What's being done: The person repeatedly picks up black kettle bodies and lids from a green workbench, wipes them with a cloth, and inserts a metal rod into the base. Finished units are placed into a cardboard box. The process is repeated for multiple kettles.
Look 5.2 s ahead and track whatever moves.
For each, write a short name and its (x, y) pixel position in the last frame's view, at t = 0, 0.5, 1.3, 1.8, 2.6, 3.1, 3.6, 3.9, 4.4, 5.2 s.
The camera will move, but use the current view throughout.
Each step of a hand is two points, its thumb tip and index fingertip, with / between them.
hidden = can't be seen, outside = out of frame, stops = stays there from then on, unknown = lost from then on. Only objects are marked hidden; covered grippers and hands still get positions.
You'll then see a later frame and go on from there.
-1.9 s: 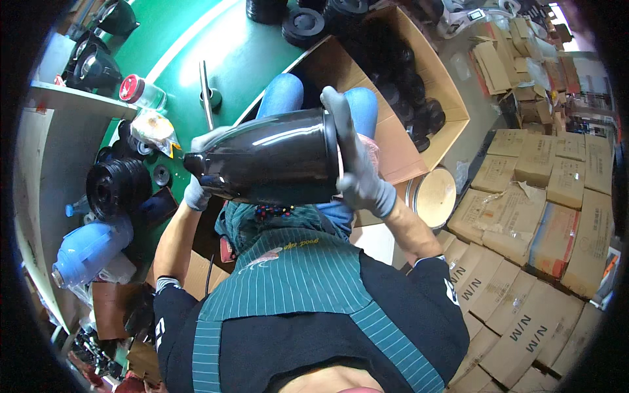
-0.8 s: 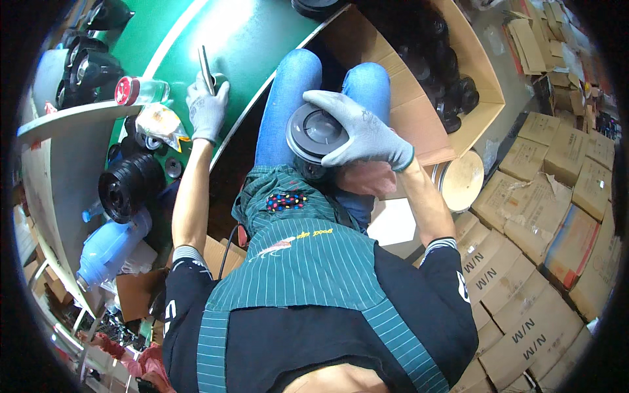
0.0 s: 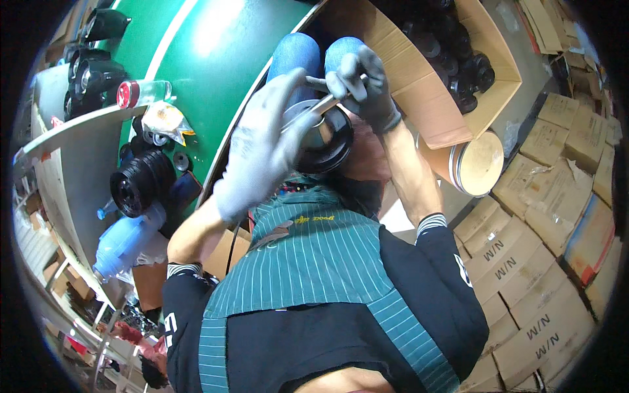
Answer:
black kettle body: (319, 157) (319, 157) (319, 157) (319, 157) (319, 157) (312, 166) (323, 102) (214, 44) outside outside
black kettle body: (106, 26) (106, 26) (106, 26) (106, 26) (106, 26) (106, 26) (106, 26) (106, 26) (106, 26) (131, 12)
metal T-handle wrench: (319, 106) (305, 132) (293, 114) (287, 105) (301, 143) (223, 73) (199, 78) (199, 81) stops
round black base lid: (319, 136) (307, 152) (309, 142) (311, 137) (298, 164) (309, 138) (382, 65) hidden hidden hidden
left hand: (314, 119)/(299, 76) (355, 69)/(379, 61) (328, 159)/(293, 146) (313, 132)/(274, 137) (282, 110)/(273, 115) (223, 94)/(220, 82) (237, 131)/(211, 108) (211, 89)/(183, 75) outside (118, 36)/(117, 24)
right hand: (343, 72)/(328, 82) (303, 232)/(323, 224) (323, 27)/(274, 34) (348, 33)/(314, 30) (334, 170)/(356, 180) (319, 183)/(325, 121) (392, 105)/(378, 69) (319, 18)/(285, 23) (350, 58)/(311, 67) (261, 59)/(250, 29)

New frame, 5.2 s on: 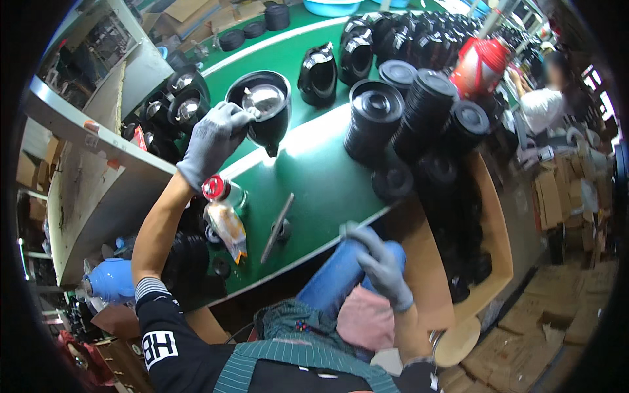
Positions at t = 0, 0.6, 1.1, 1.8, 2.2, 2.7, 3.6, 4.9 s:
black kettle body: (261, 110) (346, 269) (293, 244) (299, 264) (306, 288) (308, 300) (322, 303) (311, 291)
round black base lid: (393, 181) (393, 181) (393, 181) (349, 270) (355, 311) (354, 319) (368, 336) (374, 303)
left hand: (245, 130)/(251, 118) (285, 285)/(294, 258) (258, 254)/(267, 238) (287, 273)/(296, 260) (295, 295)/(307, 278) (297, 302)/(315, 290) (298, 297)/(313, 278) (282, 283)/(291, 267)
right hand: (351, 259)/(351, 226) (371, 292)/(386, 270) (364, 228)/(368, 211) (354, 300)/(358, 265) (352, 345)/(365, 308) (356, 344)/(364, 317) (351, 362)/(364, 324) (389, 322)/(383, 284)

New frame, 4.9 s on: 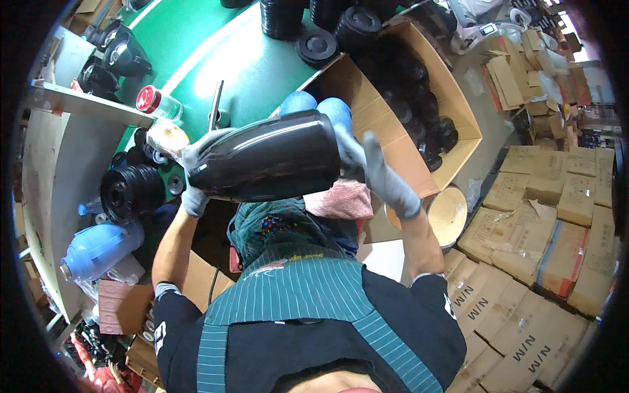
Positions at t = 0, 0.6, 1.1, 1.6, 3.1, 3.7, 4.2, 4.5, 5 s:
black kettle body: (263, 159) (280, 171) (274, 172) (334, 156) (315, 205) stops
metal T-handle wrench: (216, 110) (216, 110) (216, 110) (216, 110) (320, 172) (302, 183) (300, 157) (298, 141) (310, 171)
round black base lid: (332, 149) (347, 166) (336, 172) (362, 117) (311, 172) (297, 175) (323, 179) (319, 175) (313, 187)
left hand: (229, 156)/(234, 136) (239, 164)/(241, 142) (241, 165)/(246, 146) (286, 182)/(290, 150) (347, 124)/(368, 111) (294, 108)/(296, 103) (319, 164)/(294, 166) (318, 170)/(286, 171) (306, 167)/(293, 175)
right hand: (350, 148)/(333, 122) (342, 171)/(345, 112) (336, 227)/(345, 129) (379, 148)/(359, 115) (313, 247)/(326, 242) (356, 100)/(301, 90) (338, 88)/(292, 87) (339, 102)/(317, 101) (359, 136)/(364, 162)

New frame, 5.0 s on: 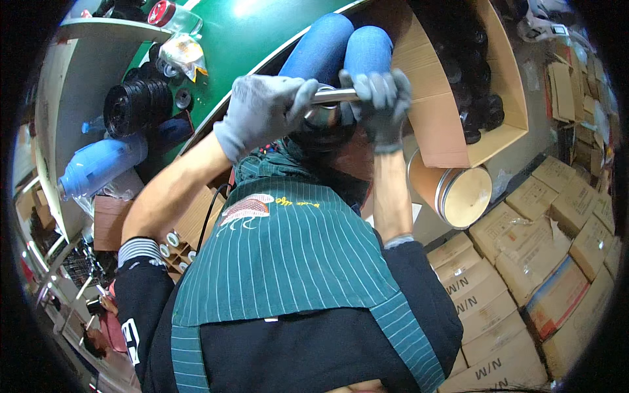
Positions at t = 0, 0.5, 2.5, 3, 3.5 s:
metal T-handle wrench: (327, 99) (371, 103) (318, 85) (320, 76) (325, 90)
round black base lid: (322, 116) (334, 130) (320, 116) (337, 100) (321, 121)
left hand: (315, 89)/(300, 98) (421, 82)/(409, 92) (316, 96)/(285, 105) (361, 111)/(311, 101) (315, 98)/(297, 102)
right hand: (391, 70)/(393, 101) (403, 150)/(390, 164) (317, 40)/(330, 44) (302, 16)/(317, 38) (356, 34)/(359, 64)

